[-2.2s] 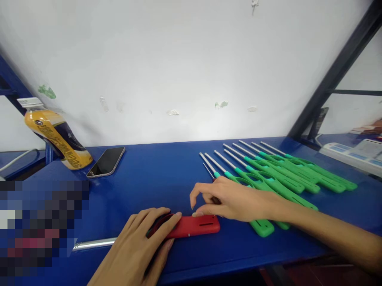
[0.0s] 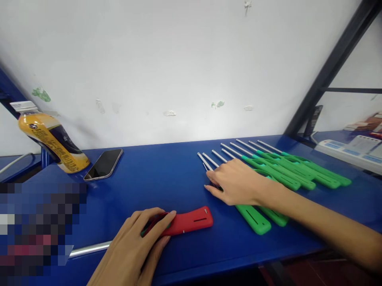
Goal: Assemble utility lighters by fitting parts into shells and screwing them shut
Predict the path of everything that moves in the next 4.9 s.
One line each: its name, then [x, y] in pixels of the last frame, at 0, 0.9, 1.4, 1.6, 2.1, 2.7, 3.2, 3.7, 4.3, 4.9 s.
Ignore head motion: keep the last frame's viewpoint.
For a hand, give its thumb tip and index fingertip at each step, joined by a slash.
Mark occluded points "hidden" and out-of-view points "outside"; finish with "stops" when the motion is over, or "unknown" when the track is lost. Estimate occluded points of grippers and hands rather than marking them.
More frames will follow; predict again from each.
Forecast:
small screwdriver with red and purple handle: [207, 170] [217, 172] [211, 178] [210, 180] [212, 185] [211, 186] [210, 186] [227, 174] [226, 194] [219, 197]
right hand: [208, 185]/[218, 185] [218, 147]/[216, 159] [211, 160]/[212, 168] [211, 162]/[212, 170] [213, 167]/[212, 174] [214, 171]/[213, 177] [210, 173]/[211, 178] [221, 150]/[219, 164] [216, 220]/[221, 215] [208, 212]/[213, 213]

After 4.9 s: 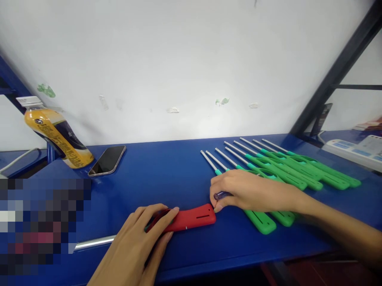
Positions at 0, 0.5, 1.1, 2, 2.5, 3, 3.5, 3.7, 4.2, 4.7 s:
red utility lighter: [168, 222] [168, 222] [168, 222] [168, 222] [168, 222] [168, 222] [169, 224] [174, 234] [172, 231] [169, 224]
small screwdriver with red and purple handle: [223, 195] [225, 187] [224, 191] [230, 200] [235, 202] [237, 198] [219, 189] [209, 196] [203, 182] [217, 178]
small silver screw: [214, 210] [208, 204] [208, 210] [209, 208] [209, 210] [206, 208] [186, 204] [186, 204] [190, 193] hidden
left hand: [167, 231]/[179, 208] [166, 232]/[179, 209] [166, 232]/[179, 207] [166, 232]/[179, 208] [166, 232]/[178, 209] [166, 233]/[178, 209] [168, 234]/[182, 212] [170, 241]/[183, 223] [171, 236]/[182, 218] [168, 232]/[178, 211]
right hand: [211, 210]/[216, 211] [203, 202]/[197, 196] [205, 214]/[208, 211] [229, 197]/[207, 213] [231, 201]/[212, 220] [222, 207]/[203, 210] [201, 198]/[196, 195] [197, 203]/[186, 201] [194, 189]/[190, 194] [200, 182]/[193, 190]

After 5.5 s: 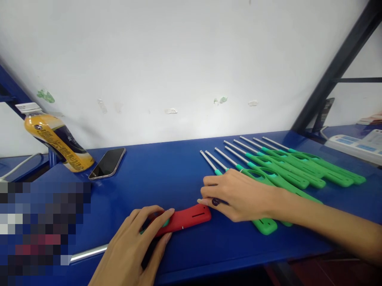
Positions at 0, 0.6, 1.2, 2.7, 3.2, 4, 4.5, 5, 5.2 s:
small screwdriver with red and purple handle: [217, 201] [214, 202] [215, 207] [227, 167] [214, 175] [209, 189] [208, 187] [207, 189] [207, 192]
right hand: [203, 201]/[215, 207] [199, 204]/[214, 211] [198, 212]/[211, 211] [221, 159]/[240, 180] [212, 157]/[208, 181] [207, 183]/[195, 182] [212, 178]/[191, 167] [209, 180]/[194, 174] [209, 184]/[191, 178]

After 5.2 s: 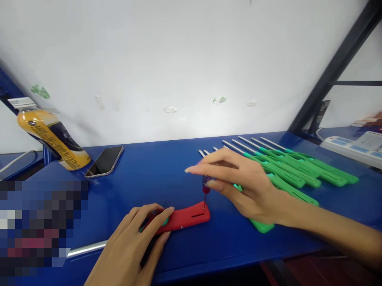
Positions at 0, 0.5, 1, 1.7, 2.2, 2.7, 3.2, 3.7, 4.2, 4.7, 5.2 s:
red utility lighter: [165, 222] [165, 222] [165, 222] [158, 224] [158, 225] [162, 224] [162, 223] [163, 223] [164, 224] [177, 227] [181, 219]
small screwdriver with red and purple handle: hidden hidden [210, 187] hidden hidden hidden hidden [195, 194] [203, 164] [192, 174] [193, 171]
left hand: [165, 233]/[173, 210] [164, 233]/[172, 210] [165, 232]/[173, 208] [162, 232]/[174, 208] [162, 231]/[174, 208] [162, 231]/[173, 209] [163, 231]/[174, 209] [164, 231]/[173, 209] [163, 233]/[178, 210] [162, 234]/[179, 218] [168, 243]/[184, 216]
right hand: [208, 182]/[190, 175] [211, 172]/[192, 164] [207, 180]/[198, 176] [211, 183]/[186, 177] [208, 183]/[197, 176] [211, 179]/[188, 172] [208, 183]/[194, 181] [205, 188]/[194, 186] [211, 162]/[207, 162] [199, 189]/[192, 187] [198, 186]/[193, 179]

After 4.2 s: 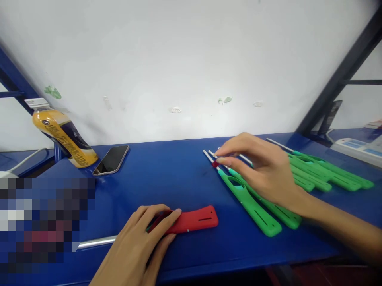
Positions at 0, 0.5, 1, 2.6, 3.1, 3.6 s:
red utility lighter: [171, 223] [183, 227] [188, 219] [200, 191] stops
small screwdriver with red and purple handle: [215, 164] [198, 174] [200, 171] [215, 155] stops
left hand: [168, 232]/[183, 210] [168, 233]/[185, 218] [174, 242]/[190, 217] unknown
right hand: [218, 163]/[214, 163] [204, 190]/[197, 188] [203, 186]/[198, 179] unknown

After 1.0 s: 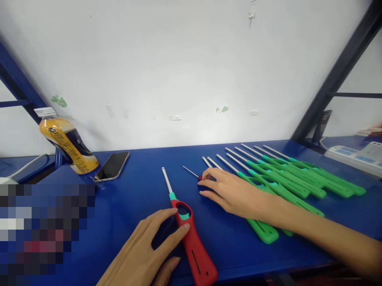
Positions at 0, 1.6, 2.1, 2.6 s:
red utility lighter: [187, 225] [199, 197] stops
small screwdriver with red and purple handle: [199, 178] [213, 162] stops

